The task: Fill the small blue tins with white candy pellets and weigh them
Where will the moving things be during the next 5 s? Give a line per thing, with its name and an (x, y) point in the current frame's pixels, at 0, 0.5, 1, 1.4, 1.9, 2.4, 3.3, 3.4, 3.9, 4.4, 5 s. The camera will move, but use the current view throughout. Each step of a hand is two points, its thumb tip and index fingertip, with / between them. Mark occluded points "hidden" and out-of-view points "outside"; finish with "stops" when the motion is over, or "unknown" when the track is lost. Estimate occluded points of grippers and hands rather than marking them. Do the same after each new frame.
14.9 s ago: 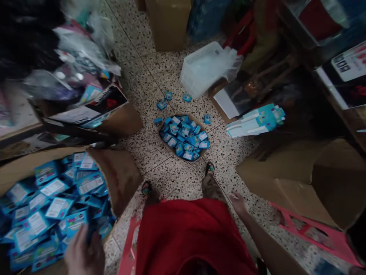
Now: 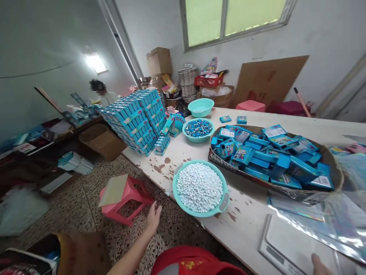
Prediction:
teal basket of white pellets: (200, 188) (198, 184) (197, 181) (197, 181) (195, 182) (195, 180) (199, 180) stops
white digital scale: hidden (262, 222) (252, 210) stops
small blue tin: hidden hidden hidden hidden hidden hidden (245, 152) (245, 152) (255, 155) (216, 186) (210, 177)

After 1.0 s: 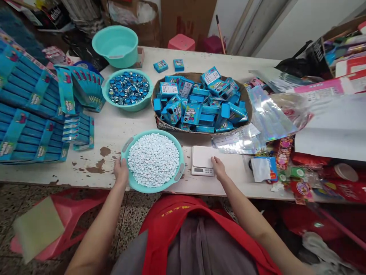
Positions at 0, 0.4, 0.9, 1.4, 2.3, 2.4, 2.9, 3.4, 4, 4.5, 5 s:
small blue tin: hidden hidden hidden hidden (192, 117) (192, 117) (203, 119) (174, 166) (165, 160) (164, 158) (163, 157)
left hand: (125, 159)/(122, 157) (126, 159)/(121, 158) (126, 158)/(122, 161) (126, 158)/(122, 161) (162, 154)/(152, 144) (163, 155)/(155, 145) (160, 152)/(160, 152) (150, 146)/(151, 147) (148, 140)/(149, 146) (148, 136)/(150, 142) (142, 134)/(150, 139)
right hand: (213, 158)/(213, 157) (206, 180)/(204, 175) (205, 178)/(203, 171) (210, 179)/(208, 171) (214, 112)/(215, 99) (206, 118)/(195, 112) (203, 125)/(204, 116) (168, 169)/(175, 163) (160, 164)/(162, 157) (159, 162)/(162, 155) (157, 162)/(160, 154)

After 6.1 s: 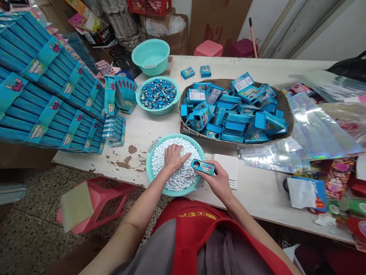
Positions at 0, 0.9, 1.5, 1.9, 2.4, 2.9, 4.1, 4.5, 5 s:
small blue tin: (203, 167) (185, 161) (185, 159) (184, 158) (183, 160) (184, 161) (208, 164) (230, 162) (233, 164)
left hand: (188, 153)/(183, 148) (171, 142)/(172, 147) (174, 137)/(174, 140) (171, 136)/(171, 139) (175, 138)/(173, 139) (177, 140)/(172, 139) (157, 137)/(167, 136) (183, 143)/(181, 140) (181, 150)/(179, 154)
right hand: (199, 171)/(203, 163) (181, 166)/(183, 158) (180, 163)/(181, 155) (180, 162)/(182, 154) (179, 164)/(182, 156) (180, 166)/(183, 159) (204, 167)/(209, 157) (227, 163)/(231, 160) (228, 165)/(233, 161)

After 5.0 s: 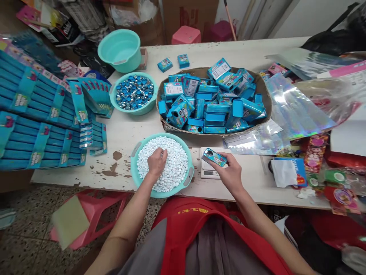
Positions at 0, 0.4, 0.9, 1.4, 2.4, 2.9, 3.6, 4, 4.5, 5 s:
small blue tin: (215, 157) (171, 165) (168, 165) (174, 161) (215, 156) stops
small blue tin: (180, 111) (180, 111) (180, 111) (180, 111) (181, 109) (174, 135) (189, 171) (179, 164) (168, 163) (170, 160)
left hand: (164, 150)/(163, 154) (145, 147)/(147, 151) (154, 143)/(155, 152) (150, 137)/(154, 145) (181, 120)/(172, 110) (176, 137)/(170, 129) (169, 153)/(165, 151) (156, 147)/(155, 151) (145, 146)/(144, 147) (151, 142)/(151, 143)
right hand: (209, 160)/(215, 155) (169, 169)/(169, 162) (167, 167)/(166, 164) (172, 166)/(174, 157) (213, 158)/(217, 153) (193, 169)/(200, 155) (183, 177)/(188, 170) (171, 170)/(174, 161) (160, 170)/(161, 162) (160, 167)/(163, 157)

